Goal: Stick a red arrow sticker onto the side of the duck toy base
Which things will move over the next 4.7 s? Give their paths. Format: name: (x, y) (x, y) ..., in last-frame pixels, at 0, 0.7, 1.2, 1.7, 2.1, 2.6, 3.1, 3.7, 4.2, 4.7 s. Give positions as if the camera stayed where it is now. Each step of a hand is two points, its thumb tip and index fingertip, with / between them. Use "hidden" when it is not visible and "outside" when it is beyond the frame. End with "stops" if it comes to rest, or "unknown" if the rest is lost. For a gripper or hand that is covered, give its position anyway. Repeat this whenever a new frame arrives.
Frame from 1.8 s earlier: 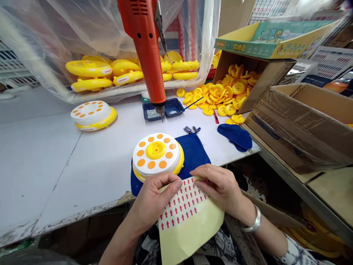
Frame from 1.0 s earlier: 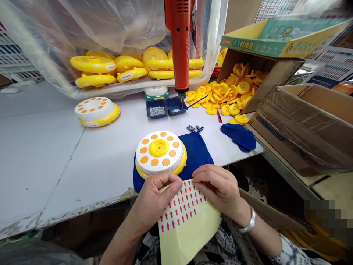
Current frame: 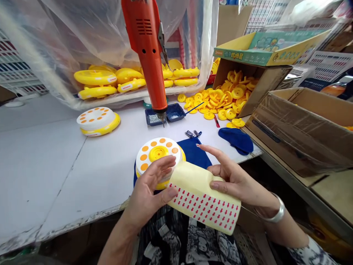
yellow and white duck toy base: (159, 160) (159, 160) (159, 160) (159, 160) (159, 160) (159, 160) (159, 160) (159, 160) (153, 167) (154, 150)
yellow sheet of red arrow stickers: (203, 197) (196, 187) (193, 190) (194, 193) (192, 193) (219, 191) (275, 160) hidden hidden hidden
red arrow sticker: (199, 145) (201, 158) (202, 163) (204, 167) (244, 158) (322, 140) (326, 148) (225, 151) (201, 157) (185, 122)
red arrow sticker: hidden hidden hidden hidden hidden (281, 157) (292, 174) (218, 182) (198, 190) (182, 151)
left hand: (179, 188)/(172, 157) (196, 188)/(189, 171) (194, 183)/(187, 172) (194, 186)/(187, 172) (195, 186)/(186, 171) (207, 186)/(203, 179) (246, 168)/(244, 168) (147, 191)/(148, 173) (149, 187)/(159, 173) (157, 166)/(156, 142)
right hand: (210, 185)/(202, 147) (202, 184)/(202, 163) (202, 185)/(200, 176) (205, 185)/(205, 172) (205, 186)/(202, 178) (282, 171)/(332, 147) (294, 174)/(329, 152) (221, 179)/(227, 153) (201, 186)/(204, 158) (184, 149)/(187, 122)

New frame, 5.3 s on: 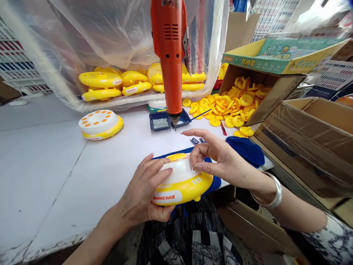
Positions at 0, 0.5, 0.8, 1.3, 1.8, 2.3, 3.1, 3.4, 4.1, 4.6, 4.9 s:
red arrow sticker: (183, 133) (172, 136) (170, 138) (169, 139) (168, 141) (168, 141) (173, 141) (171, 143) (173, 141) (177, 133) (193, 134)
red arrow sticker: (193, 169) (188, 167) (189, 167) (188, 167) (188, 167) (188, 167) (190, 169) (189, 169) (188, 171) (185, 168) (186, 170)
left hand: (171, 199)/(174, 172) (173, 199)/(180, 176) (174, 199)/(182, 176) unknown
right hand: (193, 167)/(184, 134) (192, 164)/(174, 138) (193, 164)/(170, 140) (192, 164)/(170, 141) (191, 163)/(169, 143) (192, 163)/(169, 143) (194, 165)/(173, 142) (193, 162)/(172, 144) (193, 165)/(176, 141) (182, 164)/(176, 136) (202, 167)/(194, 136)

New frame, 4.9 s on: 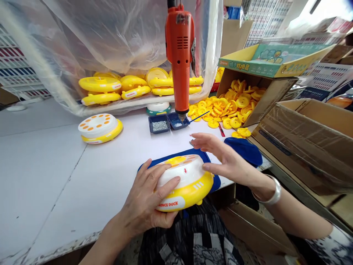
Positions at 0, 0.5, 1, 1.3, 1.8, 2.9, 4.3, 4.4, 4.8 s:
yellow and white duck toy base: (181, 182) (185, 185) (187, 192) (188, 192) (187, 193) stops
red arrow sticker: (191, 135) (205, 189) (223, 200) (223, 209) (210, 211) (207, 210) (201, 204) (202, 204) (201, 209)
red arrow sticker: (185, 171) (193, 173) (198, 189) (199, 188) (200, 189) (201, 190) (195, 184) (195, 184) (195, 190)
left hand: (173, 201)/(179, 182) (180, 202)/(183, 181) (184, 214)/(186, 199) (185, 214)/(190, 198) (185, 213)/(189, 198) (186, 215)/(190, 198) (183, 212)/(184, 194) (182, 211)/(184, 193) (181, 215)/(182, 198)
right hand: (201, 168)/(193, 138) (202, 185)/(205, 186) (221, 195)/(225, 198) (221, 204)/(225, 207) (212, 208)/(214, 211) (210, 208)/(211, 211) (219, 222)/(201, 211) (222, 214)/(205, 203) (218, 177)/(212, 168)

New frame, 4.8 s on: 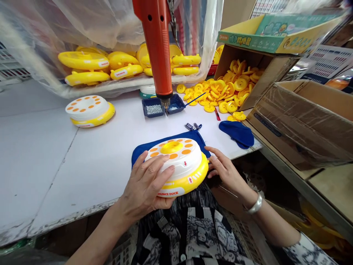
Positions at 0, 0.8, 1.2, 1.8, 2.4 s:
yellow and white duck toy base: (176, 166) (166, 148) stops
red arrow sticker: (190, 180) (170, 169) stops
red arrow sticker: (185, 163) (169, 160) (171, 162) stops
left hand: (172, 186)/(173, 170) (154, 167)/(163, 161) (145, 170)/(143, 154) (170, 171)/(157, 151) (168, 164)/(154, 146)
right hand: (209, 154)/(204, 148) (187, 150)/(186, 137) (194, 144)/(191, 134) (185, 145)/(185, 132) (185, 145)/(185, 132)

